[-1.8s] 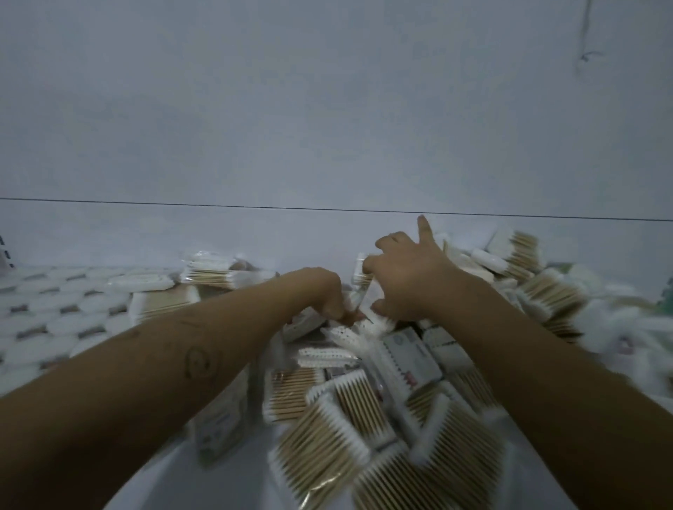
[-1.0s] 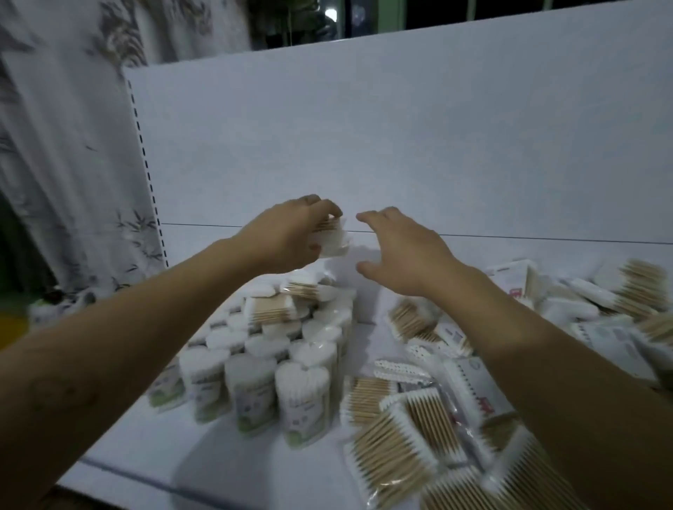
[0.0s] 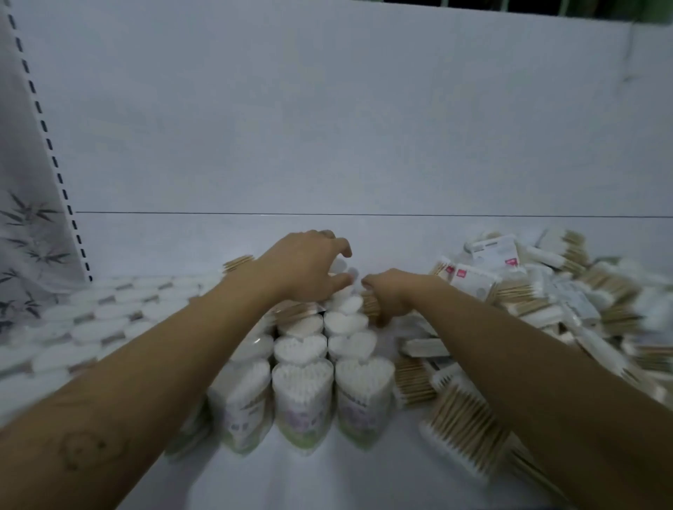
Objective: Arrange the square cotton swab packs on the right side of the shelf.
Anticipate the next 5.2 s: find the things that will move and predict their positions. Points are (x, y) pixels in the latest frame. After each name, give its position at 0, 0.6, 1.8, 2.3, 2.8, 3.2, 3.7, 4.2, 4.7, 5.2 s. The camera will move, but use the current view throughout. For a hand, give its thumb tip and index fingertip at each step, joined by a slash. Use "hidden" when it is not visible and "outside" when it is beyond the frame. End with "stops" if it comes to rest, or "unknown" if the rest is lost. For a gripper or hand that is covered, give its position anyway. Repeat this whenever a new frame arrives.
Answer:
heart-shaped cotton swab tub: (372, 306) (391, 229) (364, 298) (371, 296) stops
square swab pack with red logo: (495, 256) (495, 256) (495, 256) (488, 261) (481, 267) (475, 272) (475, 232) (345, 219) (281, 292) (278, 306)
square pack of wooden swabs: hidden hidden hidden hidden hidden hidden hidden (369, 234) (315, 307) (317, 308)
left hand: (355, 271)/(351, 248) (395, 235)/(386, 222) (353, 288)/(350, 285) (396, 281)/(395, 265) (456, 289)/(451, 264) (479, 307)/(469, 244) (487, 256)/(473, 221) (363, 247)/(326, 167) (296, 287)/(259, 261) (379, 271)/(364, 249)
right hand: (378, 323)/(370, 289) (399, 197)/(401, 236) (369, 297)/(362, 275) (421, 284)/(411, 268) (464, 290)/(477, 242) (482, 290)/(483, 261) (492, 230)/(490, 197) (360, 247)/(348, 207) (327, 279)/(323, 274) (418, 285)/(409, 263)

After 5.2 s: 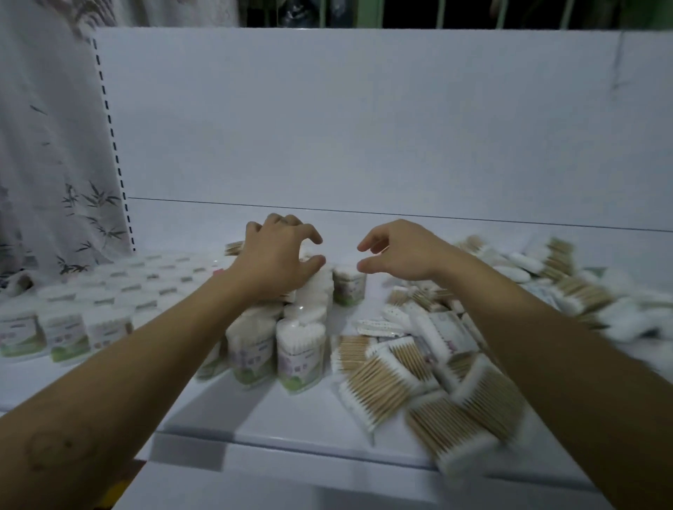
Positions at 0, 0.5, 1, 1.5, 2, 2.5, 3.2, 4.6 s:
heart-shaped cotton swab tub: hidden (469, 251) (469, 251) (454, 251) (442, 233) (429, 235) (438, 221) (350, 292)
left hand: (325, 252)/(320, 235) (454, 284)/(442, 262) (469, 267)/(452, 246) (451, 254)/(443, 231) (448, 242)/(407, 203) (420, 247)/(412, 215) (432, 190)/(429, 183) (354, 278)/(351, 269)
right hand: (354, 266)/(356, 249) (487, 277)/(484, 253) (482, 253)/(485, 229) (460, 257)/(450, 235) (452, 200)/(447, 230) (428, 222)/(430, 224) (439, 223)/(439, 203) (395, 294)/(382, 292)

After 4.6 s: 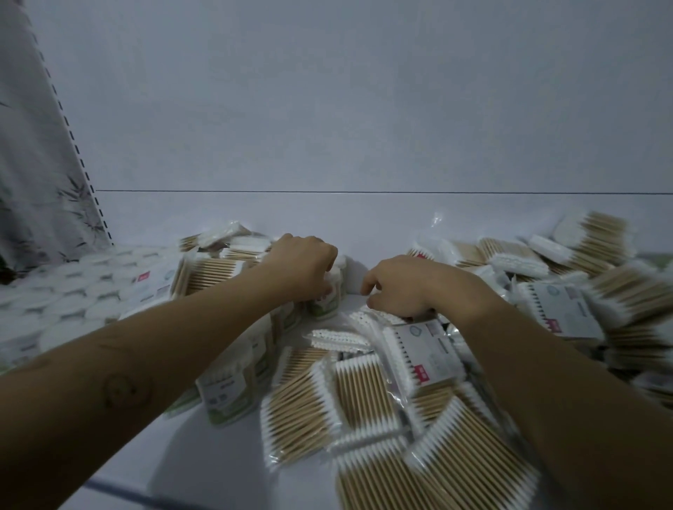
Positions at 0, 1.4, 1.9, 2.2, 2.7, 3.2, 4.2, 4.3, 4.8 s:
left hand: (328, 274)/(326, 263) (662, 316)/(642, 276) outside outside outside outside outside outside (630, 263)/(583, 235)
right hand: (369, 295)/(358, 291) outside outside outside outside outside outside outside outside/(664, 229)

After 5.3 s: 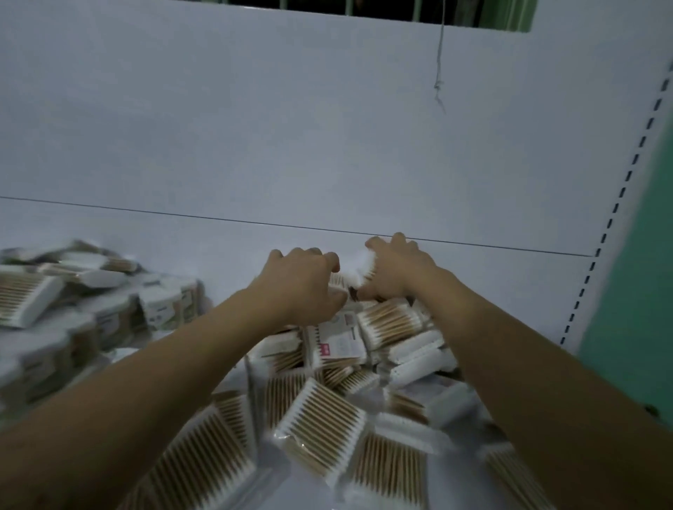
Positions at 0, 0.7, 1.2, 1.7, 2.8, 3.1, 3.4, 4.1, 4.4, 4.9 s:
heart-shaped cotton swab tub: (363, 267) (451, 272) (366, 257) (216, 296) (118, 316) (109, 325) (114, 326) hidden hidden hidden
square pack of wooden swabs: hidden hidden hidden (135, 432) (135, 432) (135, 432) (135, 432) (135, 432) (116, 403) (190, 304)
left hand: (348, 287)/(339, 260) (408, 284)/(405, 251) (361, 251)/(340, 234) (220, 318)/(201, 265) (53, 302)/(97, 291) (69, 314)/(105, 301) (70, 317)/(103, 310) (94, 348)/(132, 326) (56, 353)/(101, 324) (66, 363)/(112, 322)
right hand: (356, 296)/(369, 240) (464, 274)/(453, 250) (388, 272)/(369, 243) (251, 266)/(231, 228) (94, 332)/(148, 296) (113, 319)/(114, 301) (108, 325)/(112, 304) (28, 418)/(97, 350) outside/(89, 363) (152, 336)/(152, 294)

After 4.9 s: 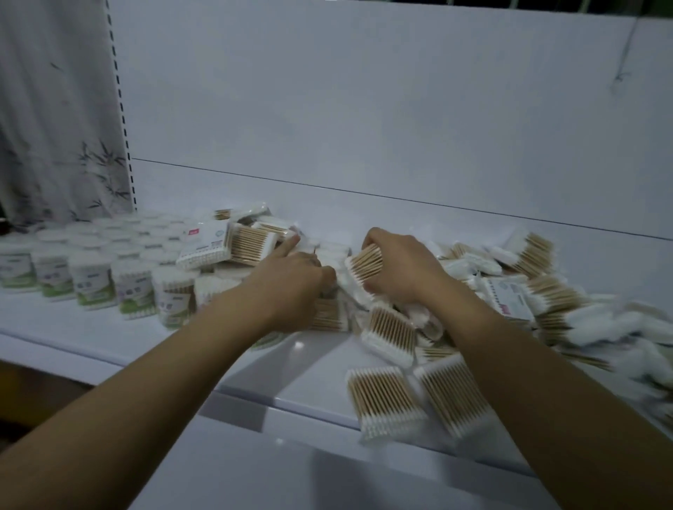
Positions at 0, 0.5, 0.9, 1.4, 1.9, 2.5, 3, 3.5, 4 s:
square pack of wooden swabs: (367, 265) (398, 261) hidden hidden hidden hidden hidden hidden hidden
square pack of wooden swabs: (384, 401) (384, 401) (384, 401) (384, 389) (369, 328) (362, 325) (328, 262) (267, 192) (256, 200)
square pack of wooden swabs: (456, 393) (456, 393) (456, 393) (446, 387) (411, 326) (418, 312) (403, 262) (305, 196) (297, 223)
left hand: (317, 296)/(337, 270) (365, 311)/(368, 287) (423, 448)/(392, 391) (429, 439)/(387, 383) (412, 361)/(370, 323) (403, 368)/(378, 307) (345, 289)/(335, 242) (262, 209)/(261, 172) (258, 205)/(260, 181)
right hand: (367, 284)/(364, 252) (391, 269)/(403, 215) (431, 449)/(384, 345) (438, 453)/(416, 345) (412, 372)/(389, 286) (411, 346)/(412, 280) (385, 287)/(390, 238) (275, 196)/(308, 174) (302, 213)/(306, 197)

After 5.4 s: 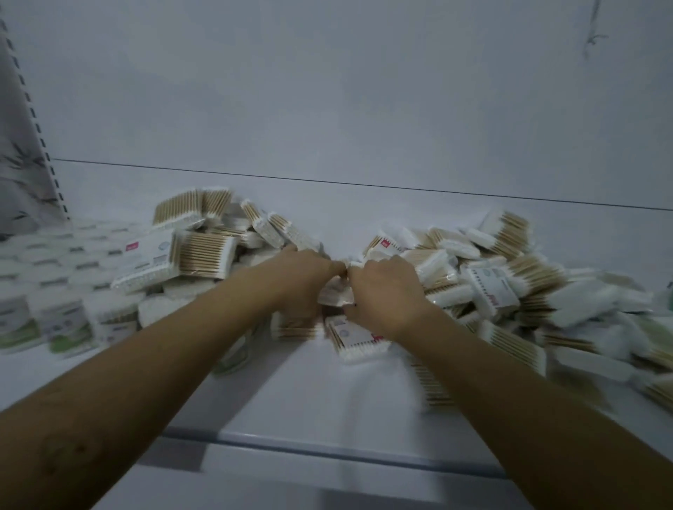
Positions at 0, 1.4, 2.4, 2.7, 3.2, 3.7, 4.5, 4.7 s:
heart-shaped cotton swab tub: hidden hidden (545, 273) (577, 235) (450, 225) (335, 258) (294, 277) (303, 280)
square swab pack with red logo: (356, 336) (356, 336) (356, 336) (356, 336) (356, 336) (356, 336) (370, 355) (375, 361)
square pack of wooden swabs: (297, 326) (297, 326) (297, 326) (297, 326) (297, 326) (331, 327) (342, 320) (342, 324)
left hand: (338, 310)/(346, 274) (459, 286)/(439, 260) (544, 284)/(529, 256) (536, 279)/(531, 228) (465, 249)/(411, 188) (336, 326)/(317, 315) (370, 346)/(362, 341) (359, 347)/(360, 348)
right hand: (339, 294)/(348, 272) (464, 299)/(475, 257) (532, 294)/(524, 263) (570, 244)/(575, 213) (466, 201)/(441, 230) (326, 260)/(342, 218) (276, 267)/(299, 241) (286, 278)/(306, 246)

